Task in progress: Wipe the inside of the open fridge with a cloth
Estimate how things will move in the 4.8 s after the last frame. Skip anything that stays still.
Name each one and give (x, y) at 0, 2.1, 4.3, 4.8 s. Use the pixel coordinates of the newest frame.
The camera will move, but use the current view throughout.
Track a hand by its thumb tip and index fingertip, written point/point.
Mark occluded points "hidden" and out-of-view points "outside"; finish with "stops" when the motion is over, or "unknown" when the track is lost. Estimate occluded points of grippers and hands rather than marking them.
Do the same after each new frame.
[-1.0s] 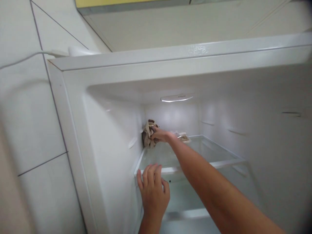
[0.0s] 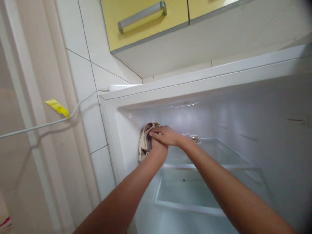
brown and beige cleaning cloth: (147, 140) (147, 144) (149, 138) (153, 134)
right hand: (150, 135)/(150, 135) (225, 168)/(220, 163) (230, 173)/(223, 164) (229, 173)/(223, 164)

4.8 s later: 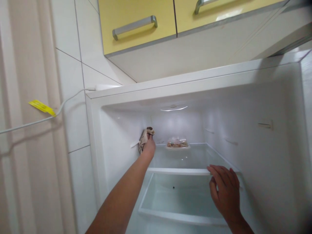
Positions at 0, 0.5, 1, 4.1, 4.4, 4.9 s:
brown and beige cleaning cloth: (144, 138) (148, 135) (139, 122) (210, 118) (226, 115) (213, 107)
right hand: (214, 179)/(208, 169) (212, 176)/(208, 169) (212, 177)/(208, 170) (213, 160)/(209, 150) (230, 117)/(223, 109) (230, 99)/(222, 90)

